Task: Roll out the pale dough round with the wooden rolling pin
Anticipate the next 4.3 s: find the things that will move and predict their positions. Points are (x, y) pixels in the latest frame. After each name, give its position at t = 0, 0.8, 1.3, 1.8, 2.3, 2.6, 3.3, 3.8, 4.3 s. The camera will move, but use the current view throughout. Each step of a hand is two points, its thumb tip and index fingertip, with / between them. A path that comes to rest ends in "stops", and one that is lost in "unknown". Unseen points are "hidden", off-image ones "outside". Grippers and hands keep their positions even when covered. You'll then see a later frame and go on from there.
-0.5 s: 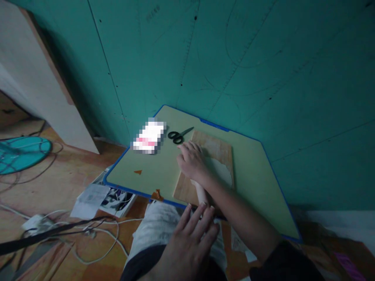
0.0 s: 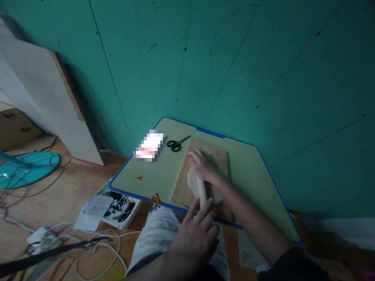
wooden rolling pin: (202, 188) (188, 186) (187, 184) (202, 182) (189, 182) (203, 185) (196, 181) (205, 183) (214, 186)
left hand: (219, 239)/(218, 227) (185, 227)/(195, 214) (186, 226)/(197, 214) (216, 229)/(224, 216) (192, 222)/(199, 213) (216, 225)/(222, 225) (191, 226)/(205, 215) (209, 227)/(217, 229) (207, 232)/(221, 231)
right hand: (191, 160)/(186, 154) (179, 156)/(176, 151) (178, 156)/(175, 151) (196, 160)/(193, 150) (176, 157)/(176, 148) (203, 162)/(198, 153) (188, 154)/(185, 147) (204, 162)/(198, 156) (207, 158)/(201, 152)

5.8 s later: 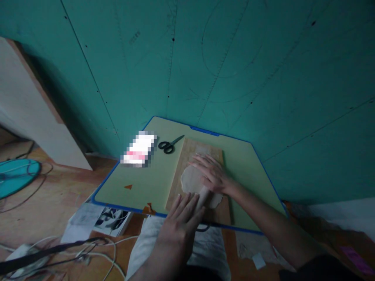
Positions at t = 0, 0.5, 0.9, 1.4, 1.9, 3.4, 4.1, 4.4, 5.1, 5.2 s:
wooden rolling pin: (203, 194) (191, 184) (196, 190) (193, 188) (182, 171) (187, 159) (198, 182) (198, 177) (204, 163) (205, 163)
left hand: (191, 219)/(204, 209) (179, 204)/(188, 190) (187, 210)/(198, 199) (190, 210)/(201, 205) (209, 214)/(213, 201) (209, 213)/(214, 201) (197, 169)/(198, 159) (201, 163)/(200, 155) (215, 143)/(209, 144) (214, 142)/(208, 144)
right hand: (199, 179)/(189, 164) (188, 160)/(180, 152) (200, 170)/(191, 161) (198, 168)/(193, 158) (195, 151)/(192, 147) (188, 160)/(191, 150) (218, 195)/(211, 181) (218, 191)/(219, 178) (228, 172)/(225, 170) (228, 172)/(225, 170)

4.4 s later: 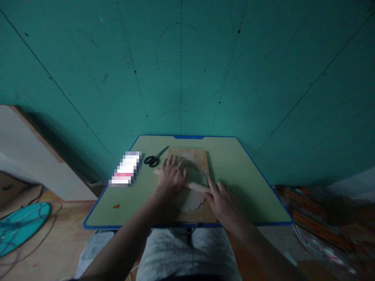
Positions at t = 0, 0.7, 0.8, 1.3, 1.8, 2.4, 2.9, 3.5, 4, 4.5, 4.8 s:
wooden rolling pin: (185, 183) (192, 168) (192, 167) (188, 176) (187, 181) (175, 193) (184, 188) (193, 181) (179, 183) (171, 185) (186, 186)
left hand: (185, 168)/(185, 161) (196, 146)/(193, 148) (195, 146)/(193, 149) (183, 165)/(182, 164) (179, 166)/(181, 158) (162, 196)/(166, 178) (175, 178)/(175, 165) (196, 154)/(191, 149) (177, 162)/(178, 157) (166, 168)/(169, 160) (182, 172)/(188, 163)
right hand: (204, 192)/(206, 179) (215, 171)/(213, 170) (215, 171)/(213, 170) (212, 177)/(211, 169) (196, 177)/(194, 173) (184, 206)/(184, 186) (189, 195)/(191, 178) (198, 193)/(199, 177) (186, 209)/(180, 183) (179, 216)/(167, 199) (200, 204)/(189, 191)

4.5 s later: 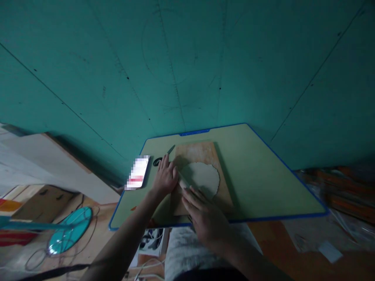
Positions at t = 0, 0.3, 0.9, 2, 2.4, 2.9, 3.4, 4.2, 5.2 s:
wooden rolling pin: (182, 184) (197, 184) (208, 172) (209, 174) (207, 175) (209, 172) (209, 164) (208, 173) (193, 182)
left hand: (175, 167)/(178, 159) (191, 170)/(196, 160) (208, 155)/(210, 150) (207, 173)/(205, 172) (198, 176)/(195, 172) (203, 167)/(198, 158) unknown
right hand: (193, 214)/(179, 198) (213, 201)/(200, 189) (229, 178)/(230, 182) (233, 173)/(234, 178) (231, 172)/(232, 179) (225, 168)/(227, 172) (226, 160)/(229, 161) (228, 173)/(228, 172) (200, 155)/(203, 158)

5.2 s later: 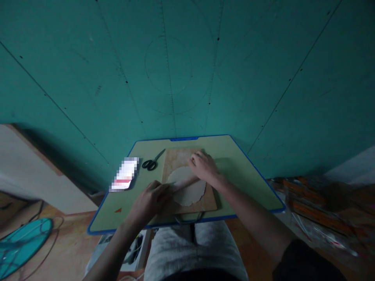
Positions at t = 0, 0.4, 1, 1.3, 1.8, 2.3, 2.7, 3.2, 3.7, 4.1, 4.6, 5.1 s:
wooden rolling pin: (181, 184) (175, 190) (181, 202) (183, 204) (184, 200) (173, 197) (172, 201) (157, 187) (154, 183) (156, 185) stops
left hand: (169, 194)/(171, 191) (161, 184)/(164, 181) (174, 216)/(173, 196) (175, 226)/(176, 202) (171, 229)/(181, 208) (162, 220)/(165, 202) (163, 218)/(164, 203) (146, 211)/(148, 201) (144, 207)/(145, 198) (145, 209)/(146, 198) stops
right hand: (189, 159)/(191, 162) (180, 166)/(182, 165) (191, 187)/(187, 174) (192, 187)/(188, 176) (181, 175)/(176, 169) (169, 166)/(166, 165) (171, 166)/(168, 167) (196, 175)/(190, 169) (182, 189)/(177, 178) (181, 192)/(178, 178) (183, 199)/(179, 180) (180, 192)/(176, 177)

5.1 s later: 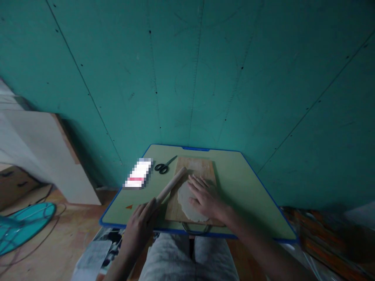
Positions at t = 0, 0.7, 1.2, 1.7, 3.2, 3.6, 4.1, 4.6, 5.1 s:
pale dough round: (197, 201) (199, 180) (197, 183) (198, 183) (194, 191) (197, 199) (197, 199) (197, 199) (194, 195)
right hand: (188, 199)/(186, 183) (183, 182)/(187, 171) (202, 182)/(212, 179) (207, 181)/(213, 178) (183, 195)/(185, 179) (194, 207)/(192, 194) (194, 207)/(191, 195) (202, 227)/(195, 207) (187, 215)/(184, 215)

